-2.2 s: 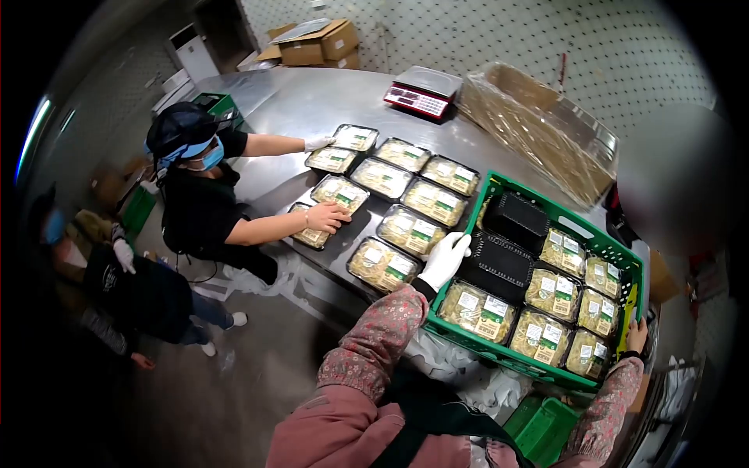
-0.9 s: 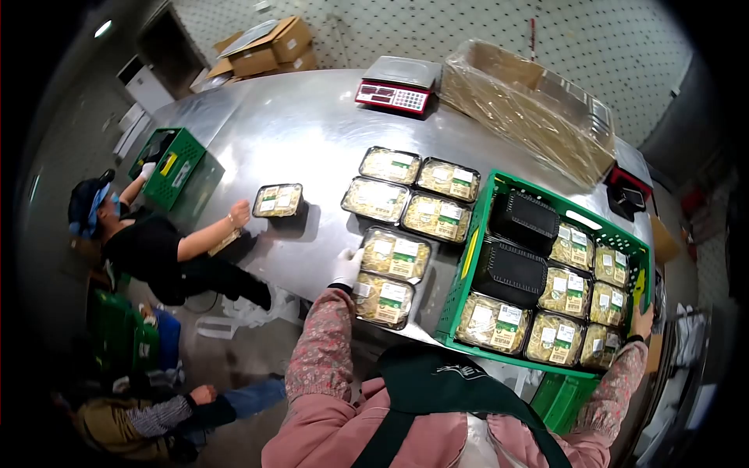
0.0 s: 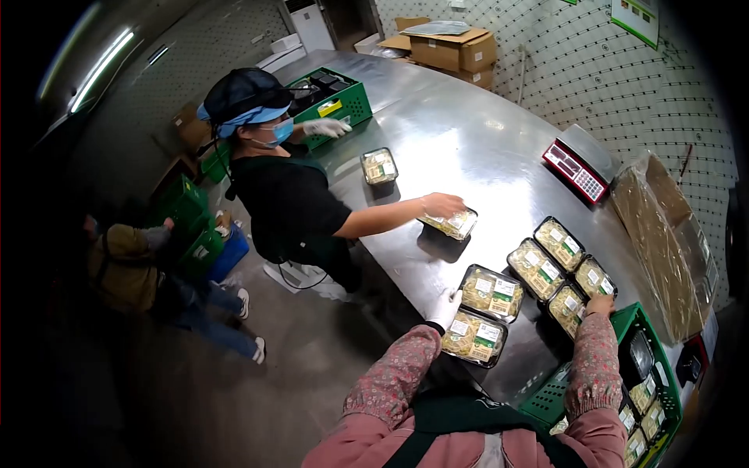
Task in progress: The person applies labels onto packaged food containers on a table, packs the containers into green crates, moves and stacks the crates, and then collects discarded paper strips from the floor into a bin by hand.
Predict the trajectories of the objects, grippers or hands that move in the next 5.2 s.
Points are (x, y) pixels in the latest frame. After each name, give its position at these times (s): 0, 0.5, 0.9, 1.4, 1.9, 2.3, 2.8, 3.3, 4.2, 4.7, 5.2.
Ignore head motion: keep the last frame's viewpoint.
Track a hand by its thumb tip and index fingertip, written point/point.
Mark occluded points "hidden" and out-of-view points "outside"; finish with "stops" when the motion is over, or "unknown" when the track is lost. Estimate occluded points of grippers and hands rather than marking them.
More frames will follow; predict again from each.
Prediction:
pair of black food containers: (482, 316) (484, 316) (483, 316) (483, 316) (487, 316) (484, 318) (572, 314) (665, 439) (637, 448) (630, 444) (648, 415)
pair of black food containers: (580, 295) (575, 292) (573, 293) (572, 293) (570, 292) (566, 286) (688, 369) hidden (679, 424) (655, 441) (655, 441)
left hand: (461, 292)/(455, 296) (460, 291)/(455, 296) (460, 292)/(454, 295) (463, 292)/(456, 295) (463, 294)/(456, 299) (461, 292)/(456, 301) (556, 287)/(538, 291) (660, 422)/(661, 422) (624, 465)/(653, 441) outside/(629, 464) (624, 447)/(651, 437)
right hand: (591, 296)/(606, 294) (587, 290)/(605, 297) (584, 291)/(600, 299) (591, 285)/(599, 297) (582, 290)/(595, 301) (592, 283)/(588, 289) (702, 382)/(703, 381) unknown

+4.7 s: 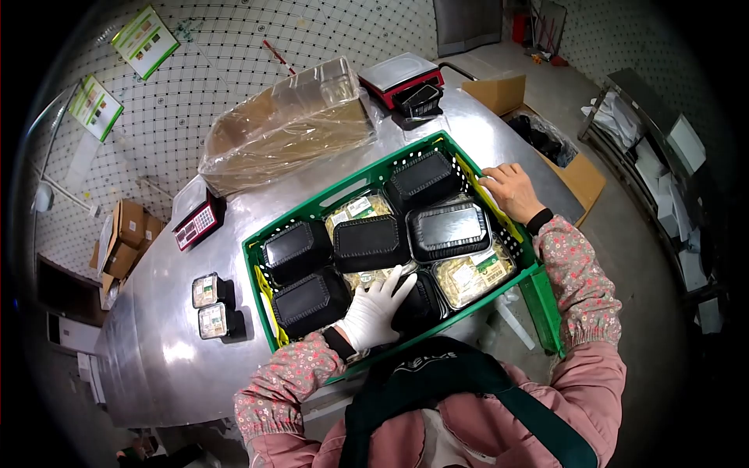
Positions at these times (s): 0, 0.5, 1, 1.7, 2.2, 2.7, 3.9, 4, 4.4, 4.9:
pair of black food containers: (389, 267) (365, 232) (356, 236) stops
pair of black food containers: (211, 305) (211, 305) (211, 305) (210, 315) (243, 349) (359, 336) (348, 330) stops
black food container: hidden hidden hidden hidden hidden hidden (251, 382) (222, 375) (450, 261) (310, 440)
left hand: (403, 331)/(410, 276) (379, 285)/(381, 237) (208, 345)/(208, 349) (236, 412)/(233, 408) (206, 376)/(193, 338) (317, 393)/(307, 373) (262, 393)/(259, 397) (237, 395)/(232, 390) (400, 293)/(414, 279) (261, 286)/(251, 279)
right hand: (494, 188)/(489, 185) (409, 182)/(408, 177) (211, 227)/(213, 216) (198, 302)/(204, 295) (195, 359)/(197, 336) (445, 341)/(451, 322) (434, 261)/(429, 250) (463, 234)/(461, 225) (529, 216)/(526, 215) (502, 193)/(504, 180)

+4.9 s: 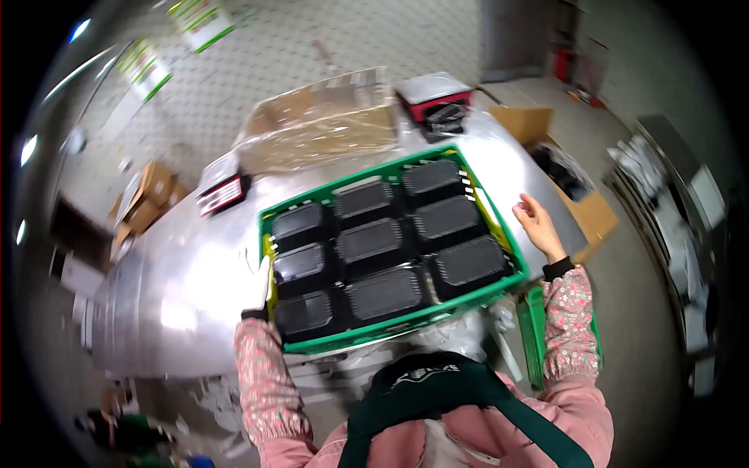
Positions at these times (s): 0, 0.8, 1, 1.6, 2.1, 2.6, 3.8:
green crate with yellow handles: (384, 248) (312, 378) (298, 403) outside outside hidden hidden

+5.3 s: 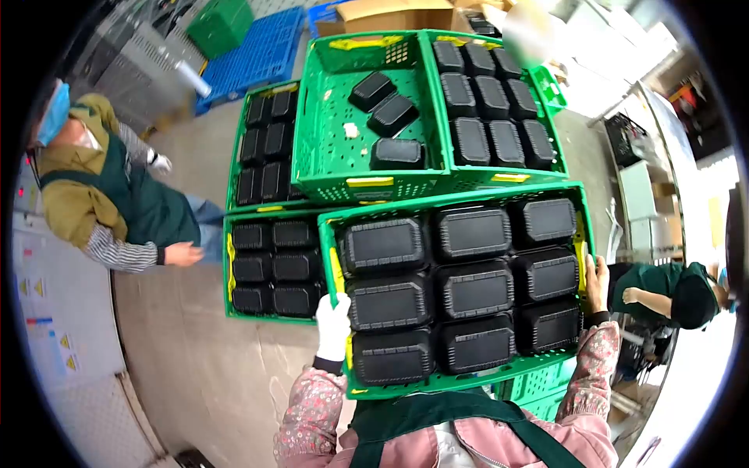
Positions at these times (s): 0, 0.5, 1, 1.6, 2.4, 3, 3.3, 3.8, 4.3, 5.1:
green crate with yellow handles: (462, 290) (511, 272) (473, 272) (449, 267) (452, 252) stops
stack of folded green crates: (541, 386) (541, 386) (541, 386) (541, 386) (541, 386) (541, 386) (541, 386) (541, 386) (541, 386) (563, 383)
left hand: (347, 299)/(344, 301) (420, 277)/(411, 278) (386, 255)/(382, 257) (381, 250)/(383, 255) (408, 328)/(405, 319) (397, 324)/(395, 317) (386, 326)/(388, 323) (370, 357)/(369, 355) (420, 460)/(418, 456) (503, 417)/(485, 404)
right hand: (590, 260)/(587, 263) (584, 227)/(583, 241) (562, 233)/(561, 246) (549, 246)/(547, 252) (540, 239)/(538, 249) (468, 333)/(481, 324) (430, 409)/(431, 407) (403, 442)/(404, 440) outside (556, 432)/(548, 425)

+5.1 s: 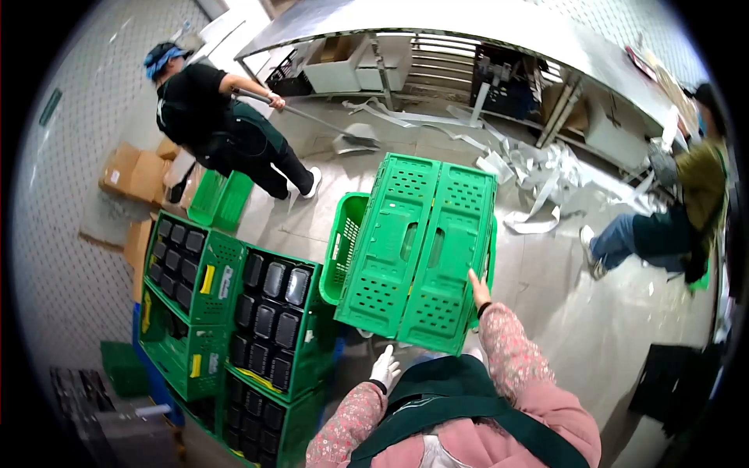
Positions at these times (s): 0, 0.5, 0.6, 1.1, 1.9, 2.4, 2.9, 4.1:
stack of folded green crates: (421, 248) (419, 252) (416, 258) (431, 292) (401, 459) (398, 460) (379, 450) (190, 387)
left hand: (389, 348)/(387, 353) (390, 324)/(395, 327) (387, 325)/(395, 329) (379, 370)/(387, 367) outside outside outside (166, 463)/(173, 450)
right hand: (470, 270)/(472, 272) (451, 160)/(457, 154) (438, 161)/(443, 166) (466, 187)/(466, 198) (381, 373)/(377, 368) (348, 359)/(348, 360) (337, 353)/(340, 354) (199, 317)/(210, 323)

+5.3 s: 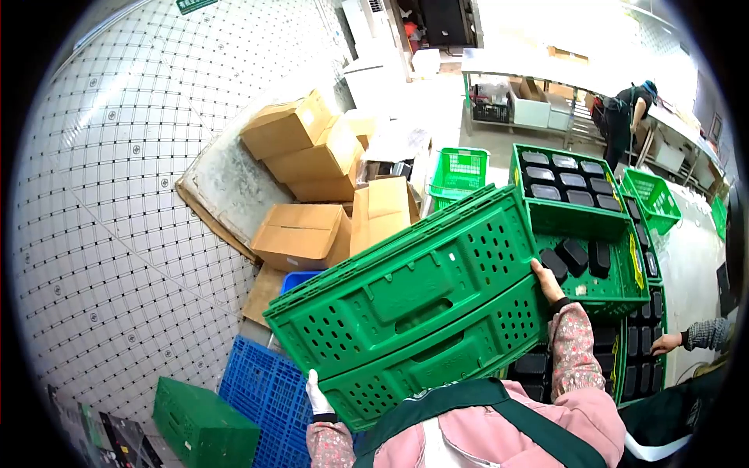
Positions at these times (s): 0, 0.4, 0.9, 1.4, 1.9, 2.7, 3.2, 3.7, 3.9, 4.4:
stack of folded green crates: (415, 314) (440, 279) (435, 237) (436, 216) (437, 209) (462, 194) stops
left hand: (309, 373)/(321, 365) (343, 308)/(352, 306) (365, 267)/(371, 267) (369, 223)/(380, 226) (387, 181)/(394, 191) (455, 233)/(447, 244) (422, 149)/(423, 147) unknown
right hand: (534, 261)/(523, 272) (544, 235)/(534, 246) (523, 182)/(516, 194) (510, 158)/(509, 173) (486, 155)/(492, 172) (469, 171)/(473, 171) (474, 201)/(476, 206) (509, 184)/(510, 187) (529, 195)/(533, 198) (530, 215)/(538, 215)

